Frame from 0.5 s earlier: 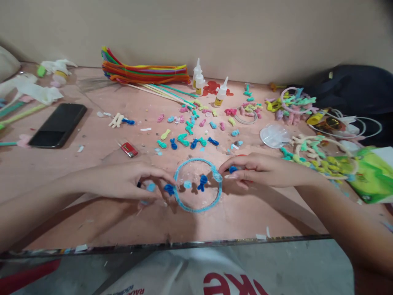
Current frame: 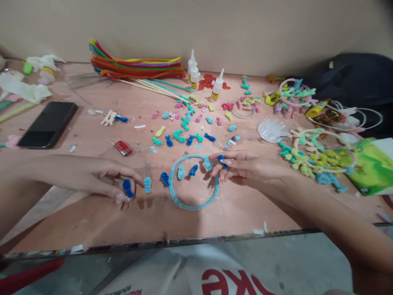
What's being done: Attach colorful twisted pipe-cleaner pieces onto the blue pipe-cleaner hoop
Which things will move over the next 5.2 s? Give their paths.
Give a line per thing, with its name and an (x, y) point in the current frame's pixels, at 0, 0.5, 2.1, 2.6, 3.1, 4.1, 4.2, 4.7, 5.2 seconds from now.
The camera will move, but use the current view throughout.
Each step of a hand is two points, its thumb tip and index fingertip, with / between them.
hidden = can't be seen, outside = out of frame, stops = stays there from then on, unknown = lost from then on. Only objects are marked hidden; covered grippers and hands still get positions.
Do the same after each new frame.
blue pipe-cleaner hoop: (194, 182) (194, 182) (194, 182) (194, 182) (194, 182) (185, 167) (182, 171) (160, 158) (156, 174)
string of light and dark blue twisted pieces: (178, 174) (182, 169) (198, 175) (199, 176) (223, 177) (272, 157) (266, 164) (218, 160) (191, 141)
right hand: (222, 164)/(217, 168) (224, 158)/(222, 165) (232, 164)/(231, 161) (231, 167)/(230, 166) (254, 164)/(250, 153) (257, 153)/(248, 163) (250, 157)/(234, 157) (196, 148)/(201, 157) (194, 154)/(198, 162)

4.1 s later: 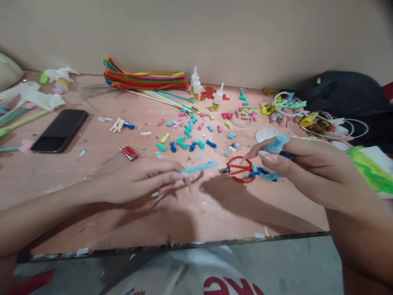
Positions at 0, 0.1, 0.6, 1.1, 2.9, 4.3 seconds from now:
blue pipe-cleaner hoop: (190, 171) (188, 174) (168, 162) (165, 177) (168, 190) (168, 191)
string of light and dark blue twisted pieces: (269, 162) (264, 168) (221, 165) (196, 147) (244, 171) (223, 191)
roll of white double-sided tape: (241, 120) (241, 120) (241, 120) (241, 120) (241, 120) (251, 113)
left hand: (184, 175)/(181, 190) (181, 152)/(176, 172) (176, 146)/(178, 163) (192, 183)/(190, 178) (182, 197)/(190, 182) (183, 184)/(189, 178)
right hand: (256, 158)/(248, 167) (249, 162)/(236, 161) (201, 153)/(205, 161) (200, 159)/(202, 166) (300, 209)/(301, 209) (251, 117)/(254, 115)

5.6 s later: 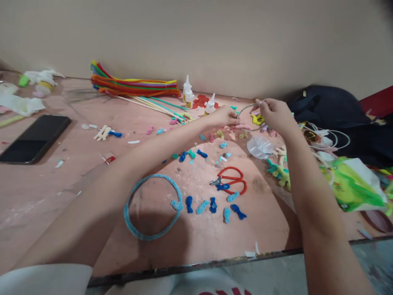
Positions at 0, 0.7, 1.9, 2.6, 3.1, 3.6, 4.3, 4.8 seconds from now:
roll of white double-sided tape: (249, 116) (261, 109) (179, 134) (177, 159) (178, 160) (184, 171) (176, 164) (180, 169)
left hand: (243, 124)/(239, 120) (242, 127)/(240, 119) (166, 118)/(182, 151) (181, 154)/(191, 150) (183, 157)/(189, 155) (183, 158)/(193, 162) (176, 177)/(178, 162) (187, 174)/(175, 176)
right hand: (256, 103)/(253, 114) (273, 87)/(261, 104) (200, 139)/(193, 154) (181, 177)/(208, 182) (179, 181)/(198, 185) (187, 142)/(190, 156) (181, 168)/(184, 177) (186, 173)/(184, 185)

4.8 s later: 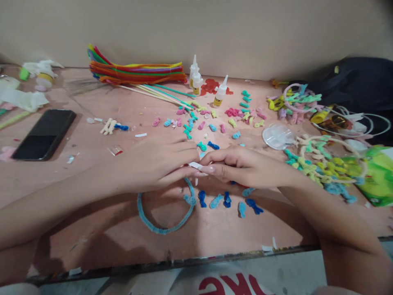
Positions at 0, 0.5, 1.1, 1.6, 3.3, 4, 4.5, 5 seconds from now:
roll of white double-sided tape: (199, 168) (198, 168) (197, 167) (279, 145) (273, 151) stops
small piece of white tape: hidden hidden (184, 158) hidden (184, 183) (188, 202) (189, 204) (189, 205)
left hand: (203, 170)/(188, 172) (206, 168)/(189, 173) (186, 151)/(186, 158) unknown
right hand: (201, 169)/(199, 181) (201, 172)/(197, 183) (204, 164)/(206, 173) (258, 148)/(250, 141) (182, 179)/(191, 191) (180, 201)/(197, 201) (185, 199)/(194, 202) (186, 199)/(194, 203)

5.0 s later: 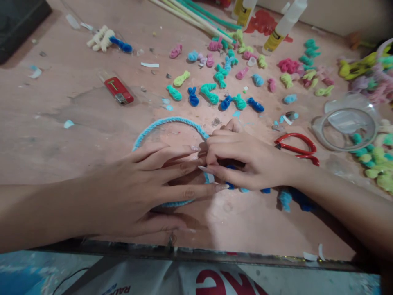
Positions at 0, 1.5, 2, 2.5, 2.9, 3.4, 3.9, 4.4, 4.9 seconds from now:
blue pipe-cleaner hoop: (171, 162) (171, 162) (171, 162) (171, 162) (180, 171) stops
string of light and dark blue twisted pieces: (263, 192) (263, 192) (263, 192) (265, 188) (263, 184) (258, 181) (255, 172) stops
small piece of white tape: (211, 177) (210, 172) (210, 172) (209, 181) (220, 153) (222, 144) (225, 134) stops
left hand: (186, 223)/(213, 187) (188, 221)/(216, 179) (188, 214)/(210, 184) (204, 174)/(199, 172) (222, 156)/(206, 156) (227, 146)/(215, 161) (226, 128)/(206, 149) (221, 131)/(209, 143) (217, 131)/(205, 141)
right hand: (208, 167)/(217, 176) (204, 161)/(231, 170) (210, 148)/(222, 164) (213, 138)/(219, 156) (225, 150)/(222, 167) (221, 140)/(231, 164) (234, 138)/(237, 159) (233, 142)/(239, 160) (230, 142)/(234, 158)

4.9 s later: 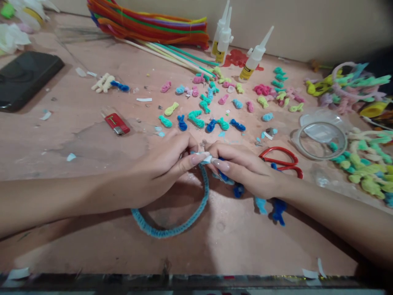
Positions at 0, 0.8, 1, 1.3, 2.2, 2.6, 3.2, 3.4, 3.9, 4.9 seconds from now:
blue pipe-cleaner hoop: (170, 195) (173, 182) stops
left hand: (202, 155)/(194, 162) (200, 171)/(186, 183) (197, 170)/(186, 184) (196, 169)/(183, 191) (199, 168)/(194, 180) unknown
right hand: (210, 166)/(219, 178) (202, 169)/(217, 182) (200, 167)/(219, 182) (198, 167)/(219, 180) (201, 166)/(220, 179) (200, 167)/(220, 178) (201, 168)/(220, 180) (201, 168)/(220, 179) (201, 167)/(221, 178) (201, 171)/(221, 179)

